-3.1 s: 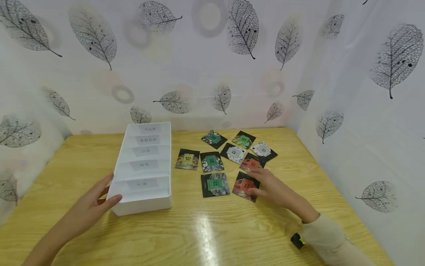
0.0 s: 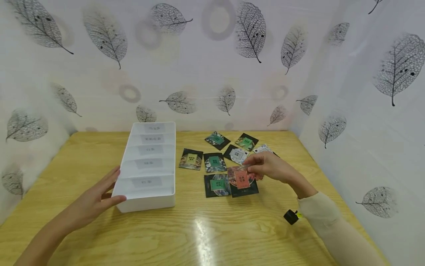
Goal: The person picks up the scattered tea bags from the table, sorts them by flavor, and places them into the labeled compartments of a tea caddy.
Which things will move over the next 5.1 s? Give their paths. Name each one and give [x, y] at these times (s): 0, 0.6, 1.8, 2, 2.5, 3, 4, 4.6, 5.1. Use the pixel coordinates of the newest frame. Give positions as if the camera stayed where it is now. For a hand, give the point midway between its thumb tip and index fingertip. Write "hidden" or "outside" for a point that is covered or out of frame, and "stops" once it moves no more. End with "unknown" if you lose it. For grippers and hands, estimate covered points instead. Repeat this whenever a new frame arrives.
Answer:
red and black tea bag: [242, 180] [217, 167] [159, 161] [152, 173] [147, 191] [143, 195] [148, 193] stops
right hand: [245, 168] [220, 154] [165, 151] [159, 164] [155, 189] [155, 197] [183, 177] [219, 160] [245, 155]

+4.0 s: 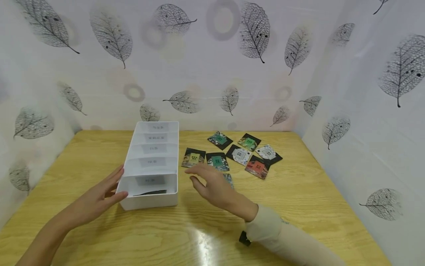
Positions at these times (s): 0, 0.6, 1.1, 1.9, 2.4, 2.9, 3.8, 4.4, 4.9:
red and black tea bag: [258, 167] [258, 167] [258, 167] [257, 166] [257, 167] [253, 166] [260, 184] [225, 167] [192, 167]
right hand: [186, 176] [222, 160] [248, 155] [257, 166] [254, 171] [254, 164] [260, 173] [234, 157] [201, 156]

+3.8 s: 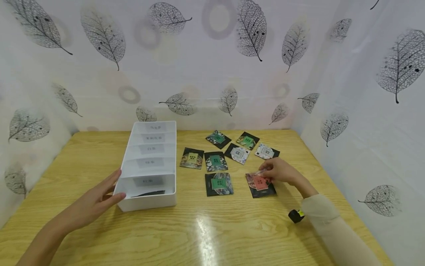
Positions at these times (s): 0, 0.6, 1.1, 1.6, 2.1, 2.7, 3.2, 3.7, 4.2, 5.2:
red and black tea bag: [260, 184] [225, 168] [192, 170] [158, 167] [150, 188] stops
right hand: [260, 173] [234, 158] [200, 157] [170, 161] [159, 184] [156, 194] [168, 186] [192, 169] [215, 154] [239, 149]

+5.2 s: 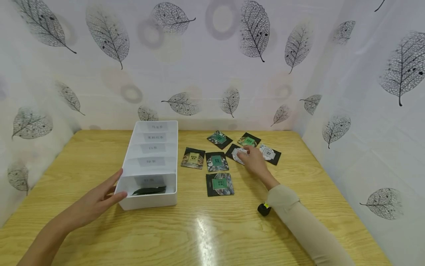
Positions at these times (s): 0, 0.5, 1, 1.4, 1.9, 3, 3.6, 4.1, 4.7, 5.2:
white and black tea bag: [237, 154] [235, 153] [236, 156] [235, 155] [237, 153] [215, 150] [188, 148] [164, 136] [151, 154] [152, 156]
right hand: [240, 150] [234, 154] [242, 155] [238, 163] [243, 155] [224, 142] [194, 136] [169, 129] [156, 156] [160, 154]

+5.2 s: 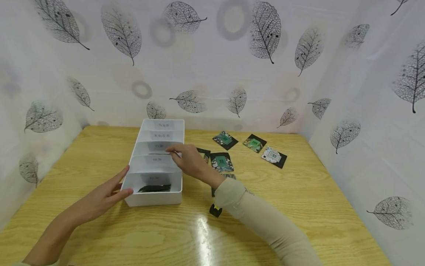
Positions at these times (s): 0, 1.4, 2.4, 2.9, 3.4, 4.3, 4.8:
white and black tea bag: [274, 157] [274, 157] [272, 157] [270, 158] [270, 164] [268, 172] [253, 170]
right hand: [167, 152] [236, 138] [272, 147] [270, 156] [272, 158] [273, 165] [257, 162]

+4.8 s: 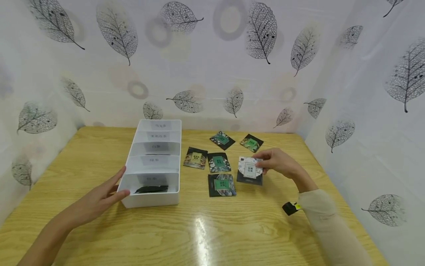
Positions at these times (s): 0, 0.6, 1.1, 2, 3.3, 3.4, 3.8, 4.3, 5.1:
white and black tea bag: [250, 170] [211, 165] [181, 140] [157, 150] [159, 153] stops
right hand: [254, 161] [215, 154] [190, 133] [163, 150] [194, 148] [199, 147] [216, 144] [228, 147] [217, 164]

